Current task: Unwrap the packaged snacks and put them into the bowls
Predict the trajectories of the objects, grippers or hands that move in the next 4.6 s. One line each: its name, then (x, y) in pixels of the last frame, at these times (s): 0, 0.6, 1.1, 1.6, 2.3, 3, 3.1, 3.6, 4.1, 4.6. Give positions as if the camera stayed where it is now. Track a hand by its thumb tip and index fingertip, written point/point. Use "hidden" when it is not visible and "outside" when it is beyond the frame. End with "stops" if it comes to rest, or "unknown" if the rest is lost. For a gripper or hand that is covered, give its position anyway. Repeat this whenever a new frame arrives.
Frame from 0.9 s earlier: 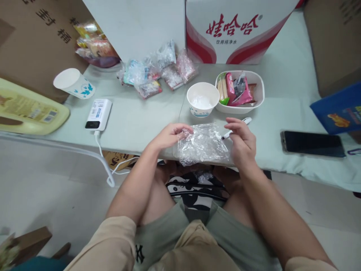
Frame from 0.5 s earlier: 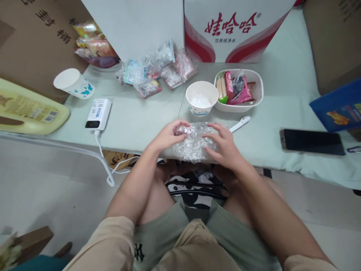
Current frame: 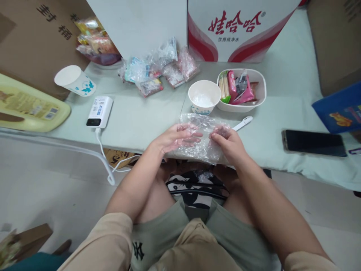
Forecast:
clear plastic wrap sheet: (199, 139) (199, 136) (199, 133) (204, 131) (201, 76) (202, 103) stops
pink-red snack packet: (188, 65) (188, 65) (188, 65) (188, 65) (188, 65) (188, 65) (188, 65) (189, 62) (194, 20) (220, 123)
clear plastic wrap sheet: (188, 63) (188, 63) (188, 63) (188, 63) (188, 63) (188, 63) (188, 63) (189, 60) (194, 16) (219, 121)
left hand: (191, 133)/(195, 129) (186, 130)/(186, 127) (185, 135)/(188, 122) (209, 140)/(201, 120) (206, 88)/(207, 87) (216, 101)/(216, 98) (214, 92)/(212, 94) (195, 70)/(191, 57) (182, 20)/(192, 15) (197, 123)/(196, 116)
right hand: (210, 135)/(213, 134) (216, 131)/(214, 128) (211, 136)/(219, 121) (207, 141)/(211, 144) (216, 131)/(213, 134) (215, 128)/(213, 133) (213, 128)/(213, 135) (211, 126)/(210, 133) (216, 127)/(212, 131) (215, 135)/(224, 126)

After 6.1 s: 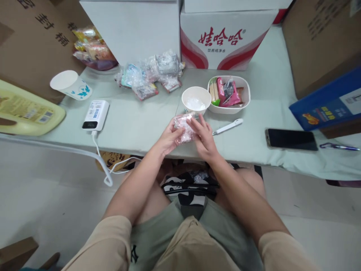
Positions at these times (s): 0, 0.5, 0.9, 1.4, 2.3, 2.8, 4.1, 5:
white utility knife: (228, 126) (222, 124) (199, 131) (222, 126) (226, 128) stops
pink-red snack packet: (186, 127) (179, 117) (183, 121) (196, 130) (194, 136) (191, 126) (188, 128) (198, 129)
clear plastic wrap sheet: (186, 126) (179, 117) (184, 120) (198, 131) (195, 135) (197, 126) (188, 133) (183, 140)
left hand: (187, 129)/(183, 118) (182, 120)/(173, 108) (190, 126)/(181, 112) (198, 136)/(191, 126) (183, 131)/(179, 123) (165, 122)/(160, 111) (172, 136)/(171, 138) (182, 130)/(179, 124)
right hand: (199, 134)/(187, 121) (224, 130)/(219, 129) (199, 137)/(195, 139) (226, 127)/(223, 123) (214, 134)/(212, 134) (233, 128)/(231, 121) (200, 148)/(194, 145) (195, 136)/(197, 128)

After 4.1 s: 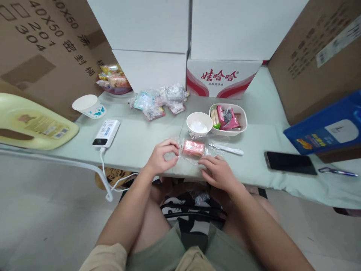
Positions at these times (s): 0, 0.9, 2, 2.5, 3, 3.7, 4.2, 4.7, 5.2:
pink-red snack packet: (193, 148) (204, 150) (241, 111) (236, 114) (237, 113) (231, 114) (236, 115) (234, 113) (232, 112)
clear plastic wrap sheet: (193, 153) (190, 160) (192, 156) stops
left hand: (179, 156)/(178, 157) (188, 150)/(185, 144) (185, 144)/(185, 140) (183, 143)/(184, 140) (182, 142)/(179, 140) (182, 141)/(179, 140) (184, 141)/(184, 140) stops
right hand: (204, 168)/(198, 165) (200, 156)/(201, 148) (236, 110)/(244, 102) (232, 109)/(230, 107) (228, 110)/(235, 100) (231, 108)/(230, 109) (231, 124)/(233, 108) (240, 116)/(236, 111) (240, 111)/(239, 105)

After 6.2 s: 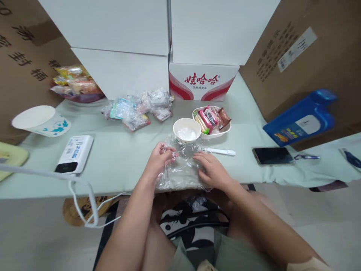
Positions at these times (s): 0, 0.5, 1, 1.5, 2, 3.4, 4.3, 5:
clear plastic wrap sheet: (182, 167) (177, 165) (193, 159) (187, 160) (191, 159) (190, 167) (184, 169) (186, 166)
left hand: (175, 152)/(166, 150) (159, 153)/(145, 144) (172, 170)/(172, 169) (159, 152)/(156, 158) (163, 152)/(163, 156) (173, 160)/(166, 157) (166, 155)/(164, 158) (152, 150)/(152, 156)
right hand: (202, 171)/(193, 161) (202, 189)/(198, 190) (216, 152)/(212, 156) (218, 163)/(216, 162) (219, 150)/(214, 154) (214, 158)/(212, 162) (213, 159)/(211, 162) (215, 155)/(213, 160)

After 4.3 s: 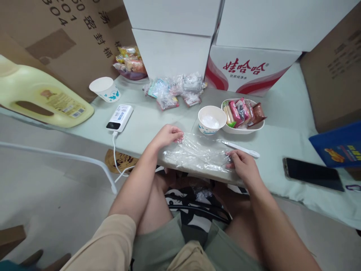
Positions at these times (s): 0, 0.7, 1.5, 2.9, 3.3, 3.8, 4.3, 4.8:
clear plastic wrap sheet: (197, 153) (200, 151) (214, 151) (202, 159) (205, 156) (202, 158) (202, 152) (210, 154)
left hand: (185, 135)/(182, 137) (174, 126)/(172, 133) (181, 131)/(180, 138) (199, 149)/(198, 137) (206, 148)/(207, 145) (202, 143)/(201, 141) (198, 142)/(196, 129) (208, 151)/(204, 149)
right hand: (230, 152)/(226, 155) (233, 148)/(229, 153) (250, 150)/(241, 156) (212, 161)/(214, 157) (213, 149)/(216, 148) (218, 150)/(217, 147) (224, 157)/(215, 152) (226, 145)/(227, 138)

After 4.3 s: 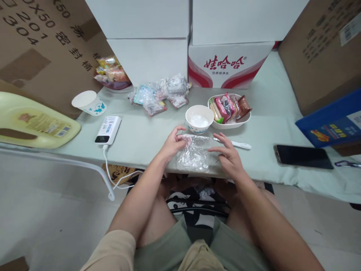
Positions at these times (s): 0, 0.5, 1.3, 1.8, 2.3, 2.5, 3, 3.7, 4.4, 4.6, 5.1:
clear plastic wrap sheet: (195, 153) (202, 154) (203, 151) (211, 140) (172, 125) (195, 110) (199, 124) (199, 120) stops
plastic-wrapped brown and silver snack: (177, 85) (177, 85) (177, 85) (177, 85) (177, 85) (177, 85) (177, 85) (176, 84) (158, 107) (179, 138) (199, 141)
left hand: (189, 143)/(186, 131) (199, 151)/(196, 149) (188, 139)/(189, 144) (195, 144)/(190, 139) (178, 121)/(170, 121) (195, 113)/(196, 111) (203, 127)/(204, 126) (183, 104)/(185, 98) (154, 104)/(160, 99) (173, 124)/(187, 124) (196, 137)/(197, 129)
right hand: (217, 154)/(207, 151) (215, 143)/(217, 135) (221, 140)/(215, 148) (214, 145)/(217, 146) (217, 142)/(211, 143) (219, 141)/(214, 142) (220, 140)/(214, 141) (210, 138)/(207, 142) (207, 143)/(205, 147) (199, 157)/(201, 140) (203, 146)/(204, 144)

